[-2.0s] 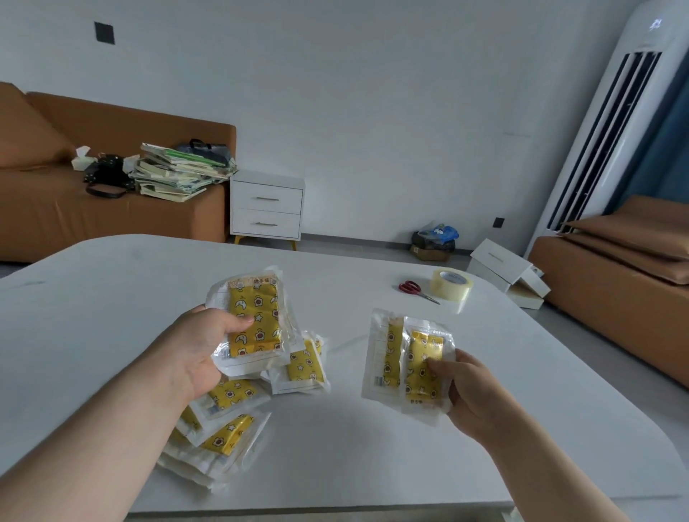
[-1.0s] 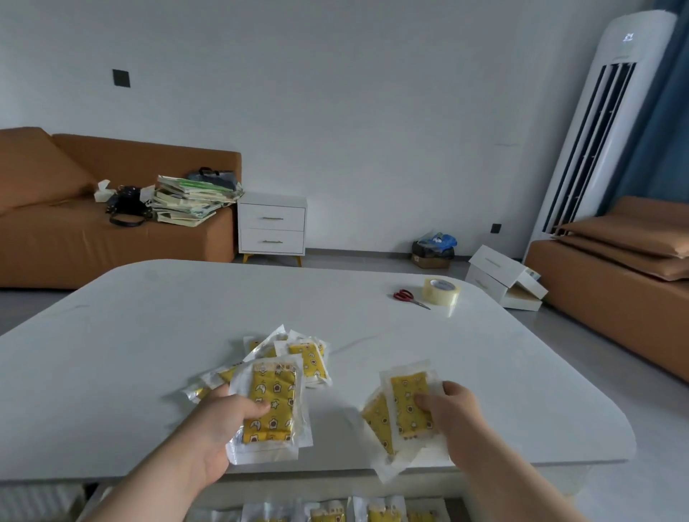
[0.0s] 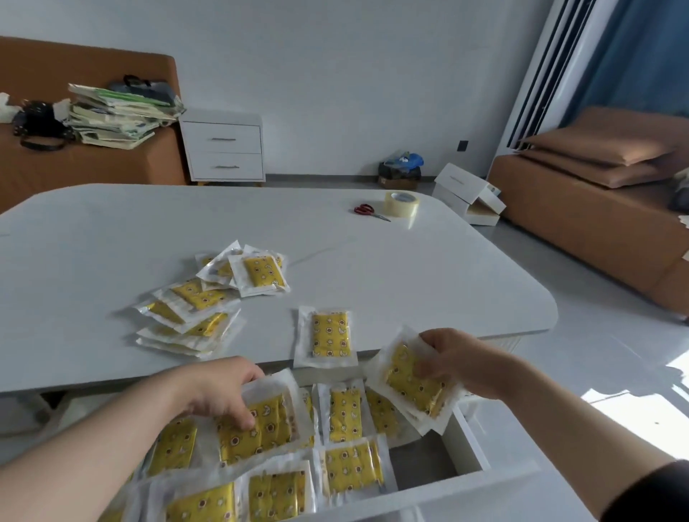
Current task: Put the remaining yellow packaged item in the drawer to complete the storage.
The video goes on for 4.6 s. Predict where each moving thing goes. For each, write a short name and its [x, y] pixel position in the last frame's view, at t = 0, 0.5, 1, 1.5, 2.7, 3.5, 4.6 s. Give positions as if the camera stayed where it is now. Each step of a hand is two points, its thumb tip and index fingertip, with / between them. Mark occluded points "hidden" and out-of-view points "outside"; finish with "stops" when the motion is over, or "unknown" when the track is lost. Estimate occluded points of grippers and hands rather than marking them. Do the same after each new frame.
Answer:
bunch of yellow packets: [258, 424] [275, 487] [271, 492] [270, 491] [270, 492] [273, 492] [262, 495]
bunch of yellow packets: [416, 380] [388, 433] [360, 472] [357, 474] [358, 474] [357, 474] [357, 481]
left hand: [251, 431]/[266, 409] [275, 483]/[291, 430] [281, 463]/[282, 460] [286, 473]/[291, 439] [280, 438]/[274, 421] [265, 513]/[299, 438] [246, 460]/[283, 449]
right hand: [418, 374]/[405, 364] [386, 431]/[379, 418] [349, 466]/[340, 450] [350, 478]/[327, 429] [379, 442]/[383, 425] [349, 490]/[318, 429] [332, 490]/[282, 458]

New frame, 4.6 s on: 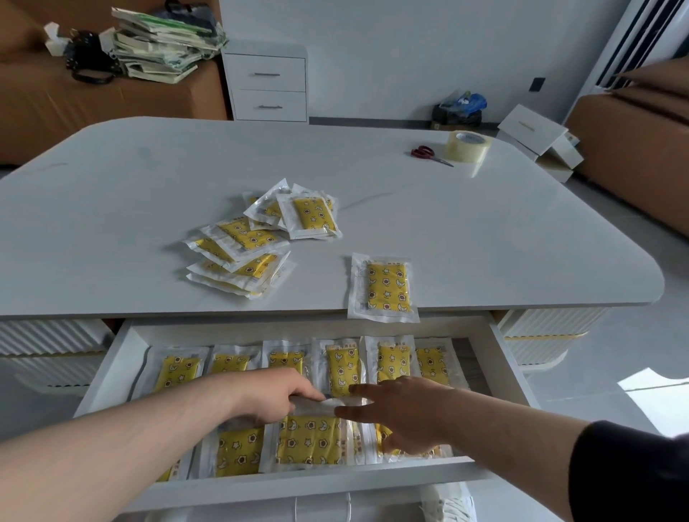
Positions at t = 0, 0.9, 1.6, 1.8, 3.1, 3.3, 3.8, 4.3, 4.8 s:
bunch of yellow packets: [407, 439] [406, 423] stops
yellow packets in clear wrappers: [385, 287] [385, 287] [386, 270] [394, 266] [349, 226] [324, 221] [283, 209] [299, 209] [319, 196]
yellow packets with white edges: [311, 213] [311, 213] [311, 213] [318, 214] [260, 199] [229, 182] [213, 186] [217, 196] [216, 181]
left hand: [294, 404]/[330, 398] [327, 411]/[340, 373] [285, 220]/[276, 236] [309, 202]/[293, 201] [261, 191]/[251, 177] [236, 174]/[222, 159] [218, 173]/[204, 164] [218, 187]/[211, 177] [221, 176]/[211, 167]
right hand: [380, 443]/[330, 406] [388, 362]/[394, 362] [375, 282]/[399, 253] [387, 263]/[400, 240] [347, 220]/[352, 213] [325, 218]/[327, 218] [269, 208]/[303, 199] [277, 208]/[308, 183] [314, 205]/[311, 193]

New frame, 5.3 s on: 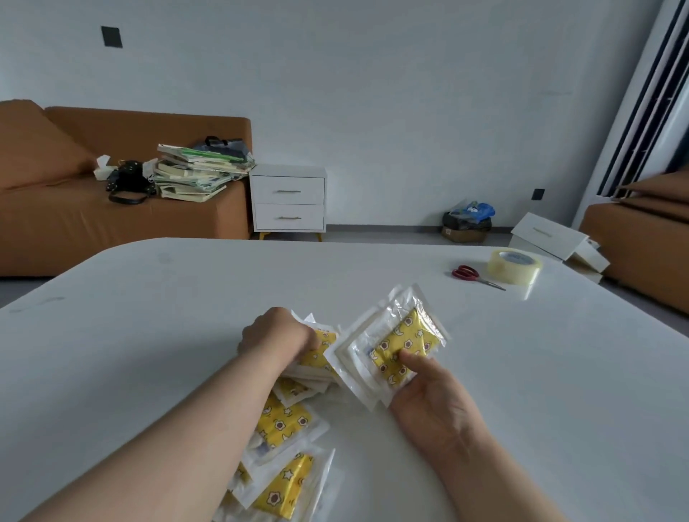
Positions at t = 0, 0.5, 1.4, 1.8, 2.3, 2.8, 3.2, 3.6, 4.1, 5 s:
yellow packets in clear wrappers: [396, 347] [393, 346] [480, 435] outside outside outside outside outside outside outside
yellow packets with white edges: [315, 347] [324, 337] [196, 465] outside outside outside outside outside outside outside
left hand: [317, 341]/[294, 336] [331, 343]/[320, 315] [195, 488]/[210, 437] outside outside outside outside outside outside outside
right hand: [389, 357]/[385, 327] [386, 363]/[379, 333] outside/[500, 454] outside outside outside outside outside outside outside

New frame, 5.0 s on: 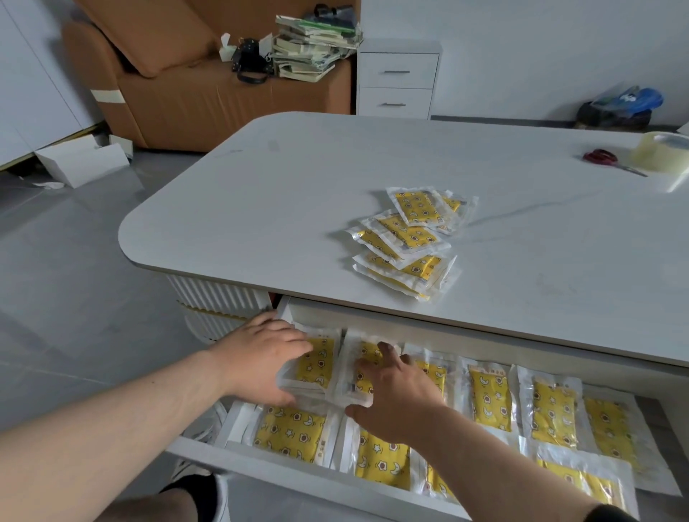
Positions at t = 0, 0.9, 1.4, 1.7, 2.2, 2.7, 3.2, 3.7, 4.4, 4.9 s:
yellow patterned packets: [405, 232] [405, 232] [405, 232] [405, 232] [405, 232] [405, 232] [400, 234] [384, 226] [375, 228] [361, 223]
yellow patterned packets: [418, 207] [418, 207] [418, 207] [418, 207] [418, 207] [418, 207] [415, 210] [444, 220] [437, 214] [443, 217]
left hand: [306, 401]/[319, 338] [300, 392]/[320, 339] [304, 384]/[322, 343] [306, 387]/[322, 340] [360, 326]/[353, 305] [385, 192]/[354, 217] [403, 232]/[361, 221] [353, 214]/[351, 218] [384, 229]/[350, 226] [371, 226]/[347, 222]
right hand: [345, 404]/[354, 360] [351, 383]/[355, 347] [357, 382]/[358, 352] [354, 382]/[357, 350] [417, 372]/[403, 338] [472, 227]/[472, 219] [415, 196]/[451, 204] [444, 208]/[463, 211] [419, 209]/[444, 210] [414, 212]/[459, 196]

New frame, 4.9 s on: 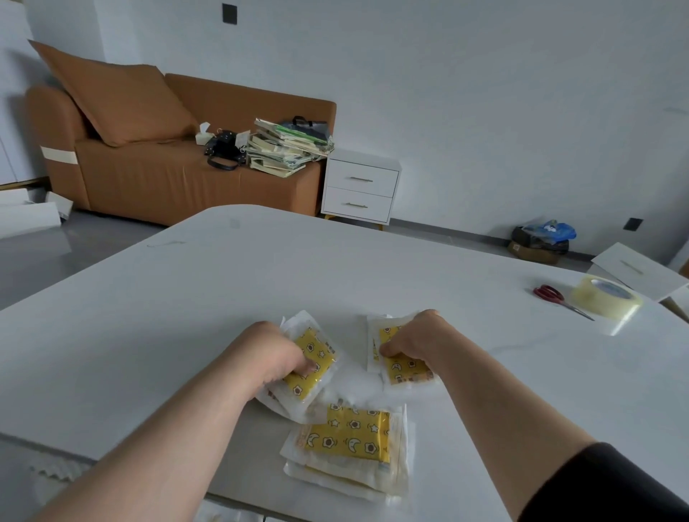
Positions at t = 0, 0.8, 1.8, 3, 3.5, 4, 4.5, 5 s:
yellow patterned packets: [306, 363] [285, 310] outside outside outside outside outside outside
yellow patterned packets: [403, 354] [413, 336] outside outside outside outside outside outside
left hand: [318, 369]/[289, 357] [281, 307]/[282, 303] outside outside outside outside outside outside
right hand: [371, 347]/[420, 330] [406, 315]/[410, 322] outside outside outside outside outside outside

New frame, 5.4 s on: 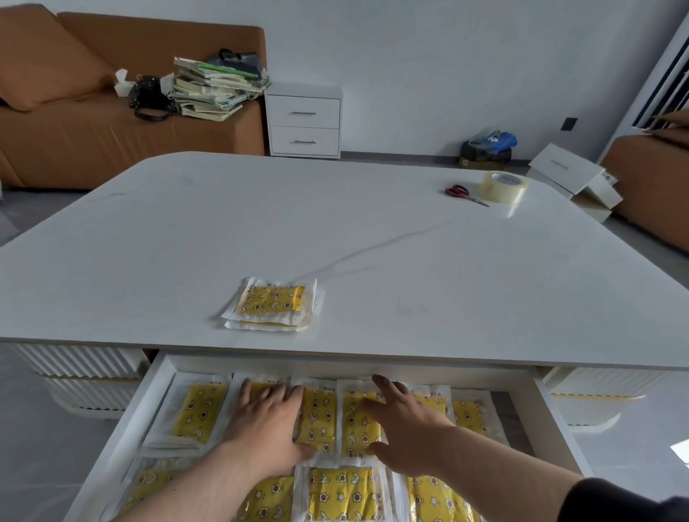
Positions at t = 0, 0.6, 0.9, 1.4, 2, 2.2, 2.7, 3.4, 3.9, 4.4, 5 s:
stack of yellow packets: [272, 302] [272, 302] [272, 302] [272, 302] [272, 302] [272, 302] [272, 302] [272, 302] [272, 302] [277, 318] [293, 313]
left hand: [321, 445]/[302, 373] [320, 442]/[313, 380] [320, 444]/[310, 374] [313, 440]/[312, 376] [315, 447]/[311, 375] [317, 453]/[307, 376] [317, 447]/[310, 376] [280, 350]/[280, 334] [228, 323]/[214, 299] [229, 326]/[216, 300] [226, 324]/[209, 297]
right hand: [366, 442]/[355, 398] [366, 437]/[358, 396] [360, 439]/[353, 394] [366, 432]/[350, 394] [358, 447]/[350, 395] [360, 442]/[355, 390] [357, 439]/[351, 393] [355, 346]/[341, 350] [283, 268]/[298, 254] [280, 318]/[300, 309] [282, 317]/[298, 301]

